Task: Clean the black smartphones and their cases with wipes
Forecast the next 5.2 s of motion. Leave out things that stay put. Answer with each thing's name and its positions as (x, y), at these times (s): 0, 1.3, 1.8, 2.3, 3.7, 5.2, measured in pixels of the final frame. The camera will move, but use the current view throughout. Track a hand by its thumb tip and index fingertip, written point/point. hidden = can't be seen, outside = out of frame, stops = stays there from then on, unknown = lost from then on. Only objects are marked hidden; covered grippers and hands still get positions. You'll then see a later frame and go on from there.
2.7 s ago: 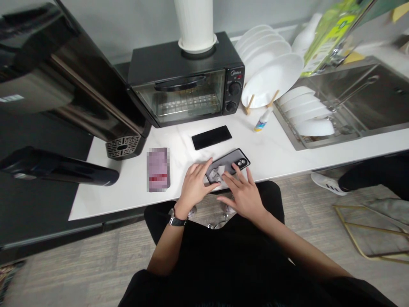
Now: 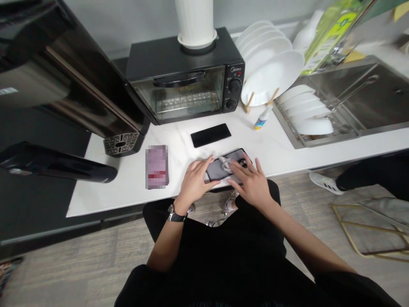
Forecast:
white cleaning wipe: (226, 165) (232, 161) (217, 171) (208, 171) (236, 156) (220, 171)
right hand: (229, 180)/(230, 164) (231, 174)/(232, 160) (220, 186)/(217, 174) (208, 192)/(205, 177) (233, 169)/(234, 154) (225, 185)/(222, 175)

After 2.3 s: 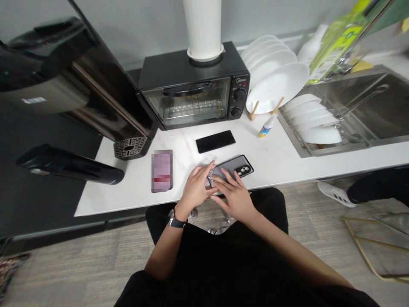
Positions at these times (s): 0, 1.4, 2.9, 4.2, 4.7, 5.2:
white cleaning wipe: (212, 177) (239, 163) (223, 177) (245, 163) (247, 165) (244, 166)
right hand: (210, 198)/(209, 182) (236, 175)/(238, 161) (228, 191)/(225, 181) (243, 178)/(243, 166) stops

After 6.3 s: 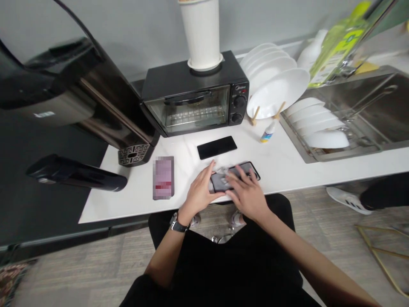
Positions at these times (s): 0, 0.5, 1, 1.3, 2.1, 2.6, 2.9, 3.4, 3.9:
white cleaning wipe: (226, 176) (217, 185) (240, 167) (201, 181) (241, 167) (228, 171) (211, 185) (229, 177) (243, 166)
left hand: (224, 194)/(214, 161) (225, 191)/(222, 164) (219, 183)/(219, 178) (213, 185)/(217, 189) (217, 182)/(218, 179) (216, 182)/(217, 179) (213, 184)/(216, 183) (217, 183)/(218, 180) (218, 182)/(219, 178)
right hand: (228, 191)/(225, 179) (223, 199)/(220, 188) (249, 183)/(240, 172) (211, 200)/(202, 185) (235, 179)/(243, 159) (225, 187)/(232, 161) (207, 203)/(214, 172) (219, 194)/(230, 165) (233, 178)/(247, 156)

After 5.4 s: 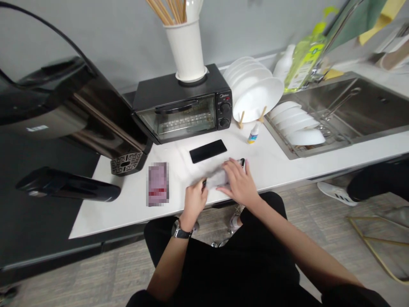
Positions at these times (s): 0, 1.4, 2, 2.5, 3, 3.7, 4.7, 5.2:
white cleaning wipe: (217, 177) (204, 188) (217, 174) (230, 169) (228, 171) (217, 179) (206, 186) (204, 182)
left hand: (205, 185)/(209, 182) (207, 189)/(210, 191) (207, 186)/(210, 183) (210, 184)/(211, 179) (209, 185)/(212, 180) (209, 185)/(212, 183) (207, 186)/(210, 186) (205, 187)/(209, 187)
right hand: (217, 186)/(221, 166) (198, 205)/(201, 180) (218, 184)/(222, 162) (225, 178)/(231, 156) (223, 181)/(228, 161) (206, 189)/(215, 172) (201, 199)/(208, 173) (203, 196)/(207, 171)

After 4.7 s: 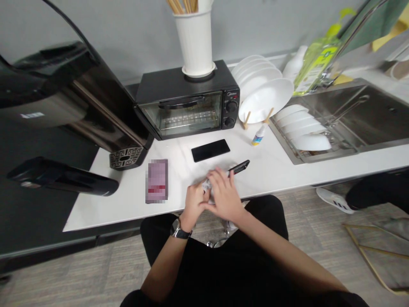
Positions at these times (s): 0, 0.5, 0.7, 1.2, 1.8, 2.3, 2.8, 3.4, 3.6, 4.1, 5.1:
white cleaning wipe: (208, 186) (205, 182) (223, 175) (214, 179) (224, 181) (214, 187) (211, 187) (228, 173) (209, 181) (208, 179) (223, 174)
right hand: (202, 200)/(210, 173) (203, 196)/(209, 171) (223, 183)/(226, 164) (216, 189)/(219, 168) (221, 187)/(226, 170) (212, 199)/(214, 176) (209, 199)/(210, 177) (222, 183)/(230, 160) (202, 197)/(208, 170) (204, 205)/(202, 177) (219, 183)/(221, 165)

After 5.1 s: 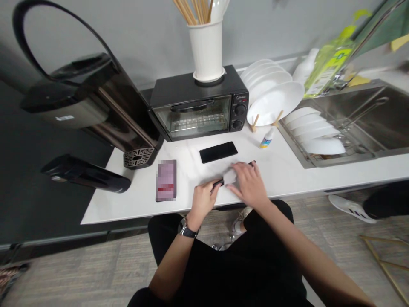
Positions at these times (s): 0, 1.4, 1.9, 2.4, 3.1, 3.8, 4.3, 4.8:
white cleaning wipe: (230, 176) (210, 187) (214, 183) (212, 188) (242, 168) (211, 184) (212, 187) (223, 177)
left hand: (216, 186)/(219, 184) (212, 190)/(214, 192) (211, 187)/(214, 188) (214, 188)/(215, 189) (217, 183)/(217, 183) (212, 187)/(216, 189) unknown
right hand: (226, 185)/(229, 167) (207, 203)/(207, 181) (205, 204)/(207, 179) (206, 203)/(206, 179) (236, 175)/(241, 159) (210, 201)/(211, 177) (210, 200)/(212, 177) (220, 191)/(223, 169)

